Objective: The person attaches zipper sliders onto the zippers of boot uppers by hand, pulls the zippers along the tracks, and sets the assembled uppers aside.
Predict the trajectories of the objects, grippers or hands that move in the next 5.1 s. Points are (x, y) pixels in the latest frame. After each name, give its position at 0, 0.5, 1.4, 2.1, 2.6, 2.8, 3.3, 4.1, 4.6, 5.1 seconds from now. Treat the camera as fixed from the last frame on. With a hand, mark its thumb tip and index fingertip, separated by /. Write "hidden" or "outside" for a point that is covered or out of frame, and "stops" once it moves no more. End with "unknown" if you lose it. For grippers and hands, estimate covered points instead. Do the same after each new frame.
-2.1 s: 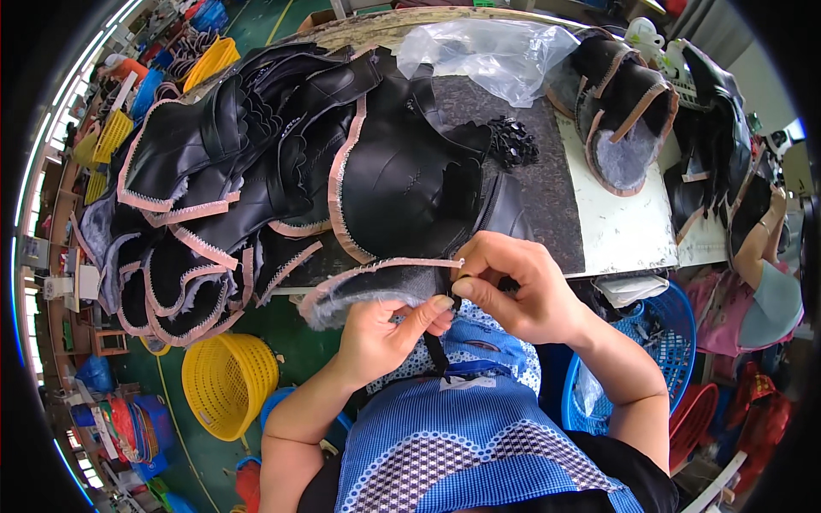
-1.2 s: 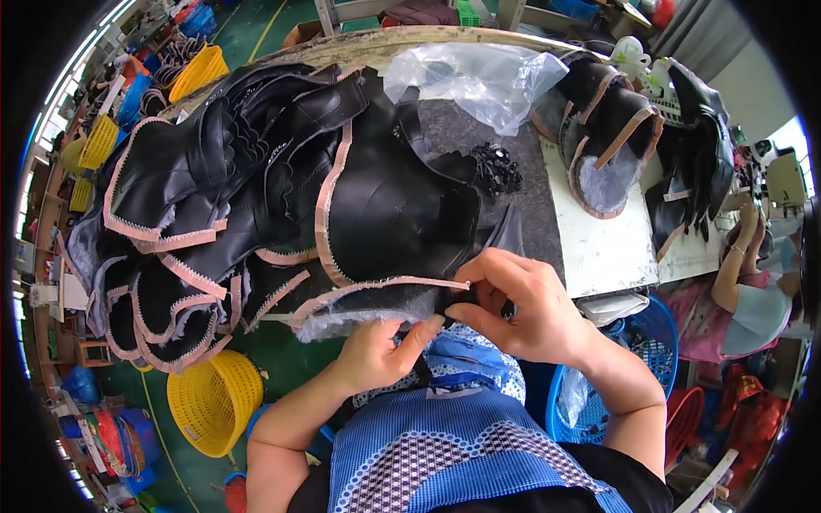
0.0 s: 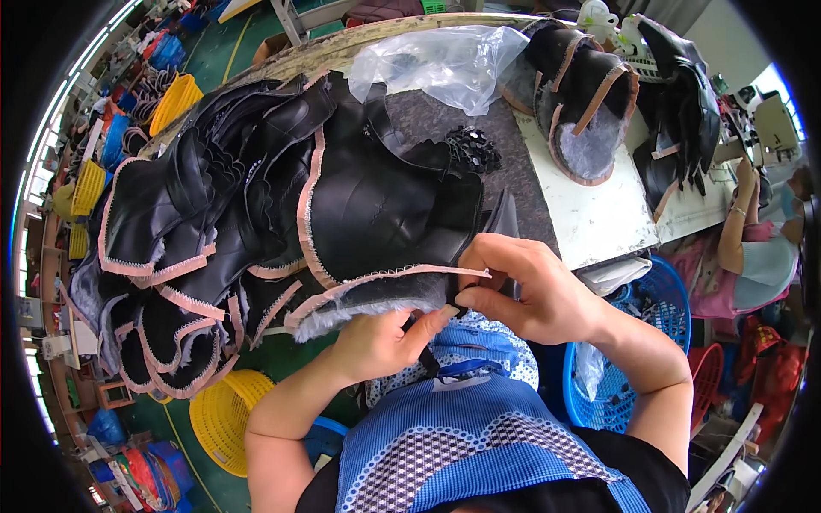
black fur-lined boot upper with pink trim: (413, 267) (413, 273) (427, 293) (429, 308) (410, 297) (466, 274) (613, 129) (606, 144) stops
small black zipper slider: hidden hidden hidden (545, 228) (504, 207) hidden hidden hidden hidden hidden
left hand: (451, 316)/(449, 303) (452, 319)/(453, 300) (468, 346)/(485, 333) (465, 334)/(480, 295) (413, 316)/(441, 290) (494, 316)/(518, 299) (465, 329)/(470, 307) (415, 287)/(417, 269) (445, 304)/(447, 288) (464, 311)/(470, 324)
right hand: (476, 298)/(480, 282) (478, 298)/(489, 286) (491, 328)/(496, 315) (532, 291)/(549, 217) (527, 261)/(560, 224) (595, 270)/(553, 278) (649, 109)/(641, 105) (477, 195)/(490, 193) (473, 213)/(474, 210) (482, 308)/(480, 300)

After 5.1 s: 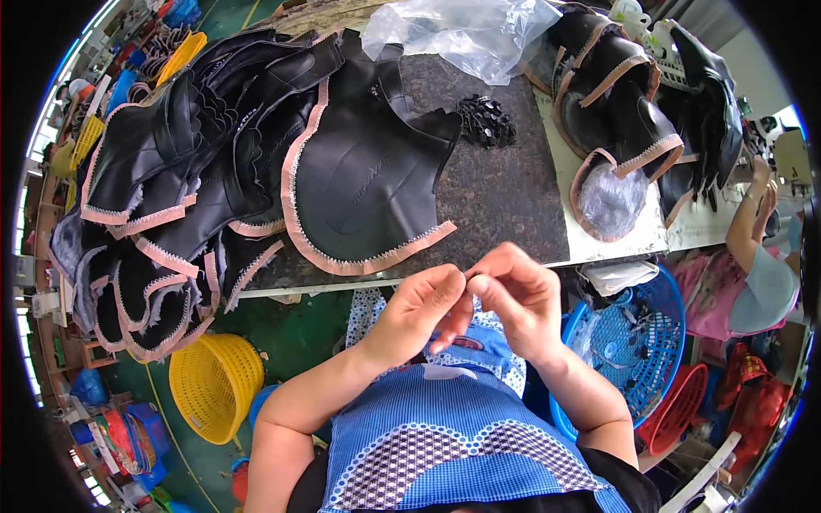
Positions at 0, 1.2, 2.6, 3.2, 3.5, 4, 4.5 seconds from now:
black fur-lined boot upper with pink trim: (359, 180) (297, 180) (395, 142) (74, 88) (107, 192) (303, 230) (359, 212)
small black zipper slider: (466, 274) (382, 235) (482, 211) (411, 221) (379, 226) (334, 234) (416, 212)
left hand: (463, 282)/(468, 300) (357, 218)/(390, 239) (483, 221)/(481, 212) unknown
right hand: (485, 282)/(483, 272) (400, 217)/(399, 215) (505, 215)/(506, 200) (503, 124)/(523, 83) (394, 166)/(392, 128) (380, 274)/(368, 248) (465, 265)/(472, 253)

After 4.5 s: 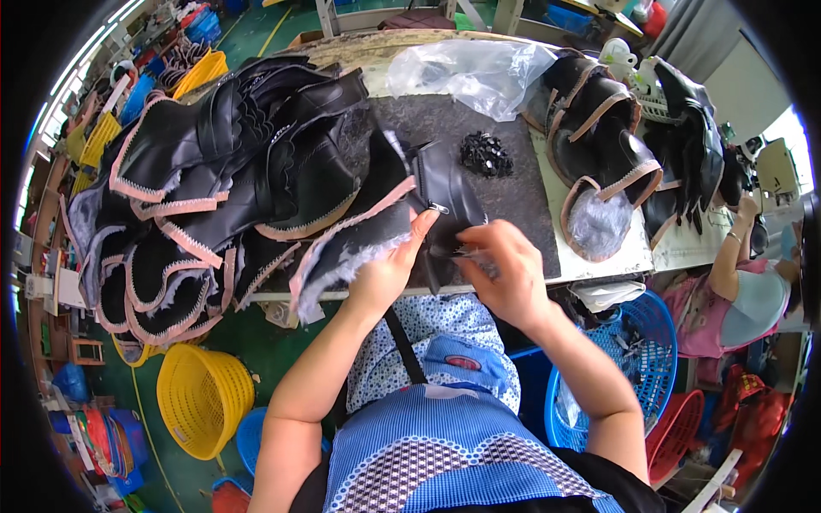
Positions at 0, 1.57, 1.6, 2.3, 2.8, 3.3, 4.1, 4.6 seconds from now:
black fur-lined boot upper with pink trim: (385, 212) (425, 231) (425, 234) (497, 202) (514, 206) (481, 193) (377, 249) (381, 247)
small black zipper slider: (437, 208) (471, 274) (470, 276) hidden hidden hidden (405, 293) (416, 289)
left hand: (441, 218)/(425, 229) (460, 277)/(459, 238) (460, 279)/(459, 239) (472, 253)/(465, 258) (479, 243)/(477, 224) (474, 235)/(473, 234) (408, 308)/(408, 301) (412, 299)/(413, 293)
right hand: (474, 259)/(480, 246) (488, 246)/(484, 241) (489, 244)/(484, 239) (537, 265)/(534, 258) (553, 276)/(555, 260) (532, 268)/(544, 253) (421, 302)/(423, 289) (431, 278)/(438, 268)

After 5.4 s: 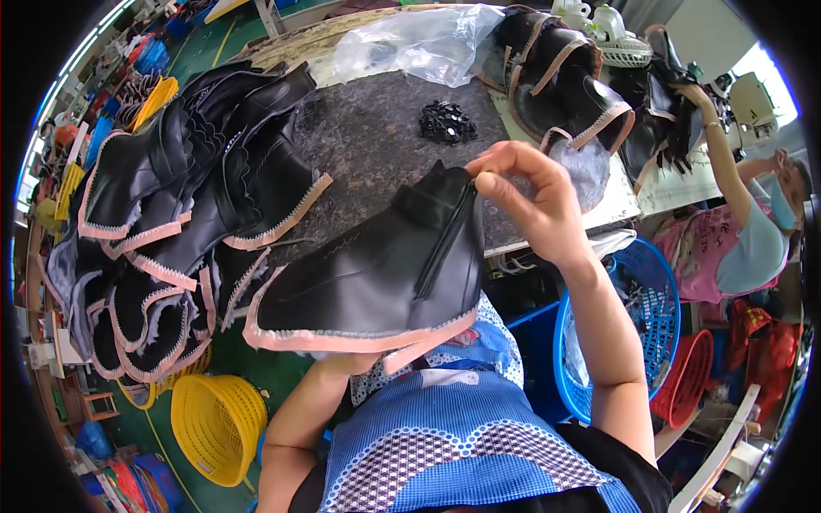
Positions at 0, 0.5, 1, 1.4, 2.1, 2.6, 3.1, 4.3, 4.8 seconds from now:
black fur-lined boot upper with pink trim: (590, 113) (590, 113) (590, 113) (590, 113) (590, 113) (590, 113) (612, 69) (607, 97) (607, 97)
black fur-lined boot upper with pink trim: (378, 276) (373, 277) (567, 229) (624, 114) (638, 142) (638, 142) (631, 101) (620, 133) (620, 133)
black fur-lined boot upper with pink trim: (128, 177) (128, 177) (128, 177) (128, 177) (128, 177) (128, 177) (128, 177) (171, 155) (397, 144)
nested stack of black boot uppers: (545, 62) (545, 62) (545, 62) (545, 62) (545, 62) (545, 62) (562, 38) (564, 57) (564, 57)
small black zipper slider: (472, 181) (458, 171) hidden hidden hidden hidden hidden hidden hidden
left hand: (411, 304)/(420, 281) (367, 264)/(379, 239) (544, 314)/(562, 298) (601, 190)/(608, 152) (586, 162)/(602, 141) (585, 163)/(604, 146) (582, 164)/(599, 134) (212, 219)/(223, 186) (490, 190)/(484, 164)
right hand: (480, 188)/(485, 177) (443, 219)/(468, 178) (656, 235)/(619, 208) (641, 92)/(641, 91) (669, 278)/(665, 276) (661, 281)/(656, 285) (632, 74)/(625, 69) (512, 131)/(509, 120) (537, 135)/(536, 139)

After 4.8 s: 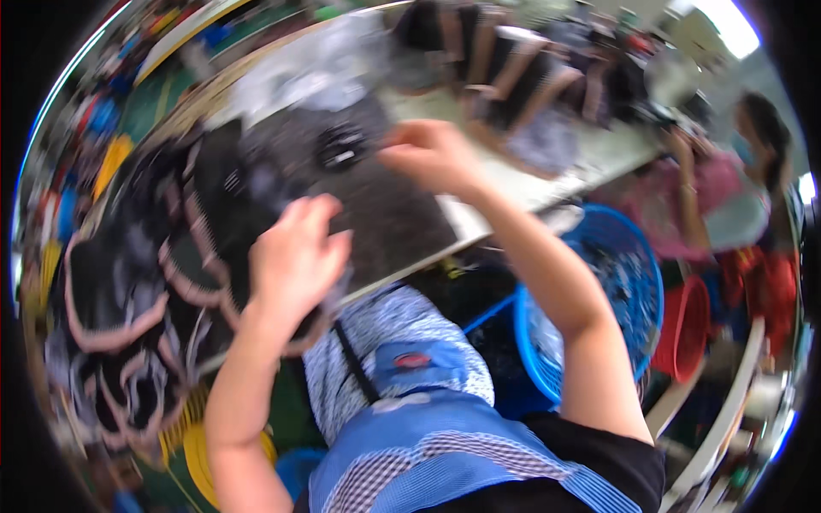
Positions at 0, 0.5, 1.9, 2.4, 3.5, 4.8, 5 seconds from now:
black fur-lined boot upper with pink trim: (250, 224) (228, 290) (219, 397) (241, 368) (238, 296) (165, 248) (61, 226)
small black zipper slider: hidden (363, 278) hidden hidden (341, 313) hidden hidden
left hand: (338, 249)/(329, 221) (351, 332)/(333, 314) (285, 414)/(312, 435) (299, 402)/(325, 388) (322, 304)/(325, 280) (235, 311)/(227, 288) unknown
right hand: (396, 162)/(399, 164) (372, 269)/(365, 272) (286, 396)/(281, 389) (325, 414)/(321, 398) (351, 308)/(349, 301) (329, 255)/(327, 229) (297, 197)/(340, 96)

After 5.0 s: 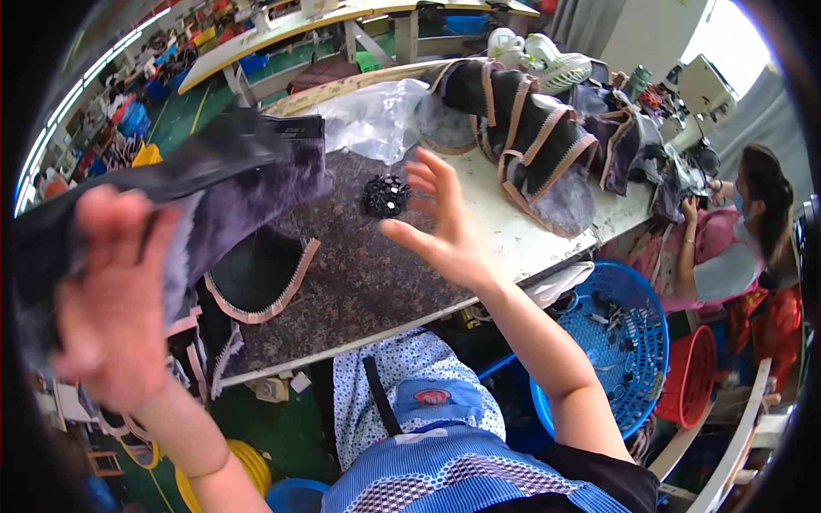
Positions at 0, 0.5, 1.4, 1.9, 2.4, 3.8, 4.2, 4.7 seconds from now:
black fur-lined boot upper with pink trim: (167, 199) (390, 274) (324, 326) (313, 339) (308, 323) (301, 313) (289, 322) (302, 352)
left hand: (60, 355)/(74, 336) (361, 270)/(364, 257) (368, 326)/(367, 299) (357, 357)/(362, 336) (353, 339)/(353, 323) (341, 346)/(349, 340) (327, 362)/(331, 352) (354, 372)/(355, 357)
right hand: (380, 229)/(416, 152) (434, 221)/(448, 207) (388, 335)/(392, 340) (368, 324)/(356, 319) (363, 315)/(354, 315) (352, 326)/(353, 316) (332, 325)/(338, 318) (361, 336)/(364, 326)

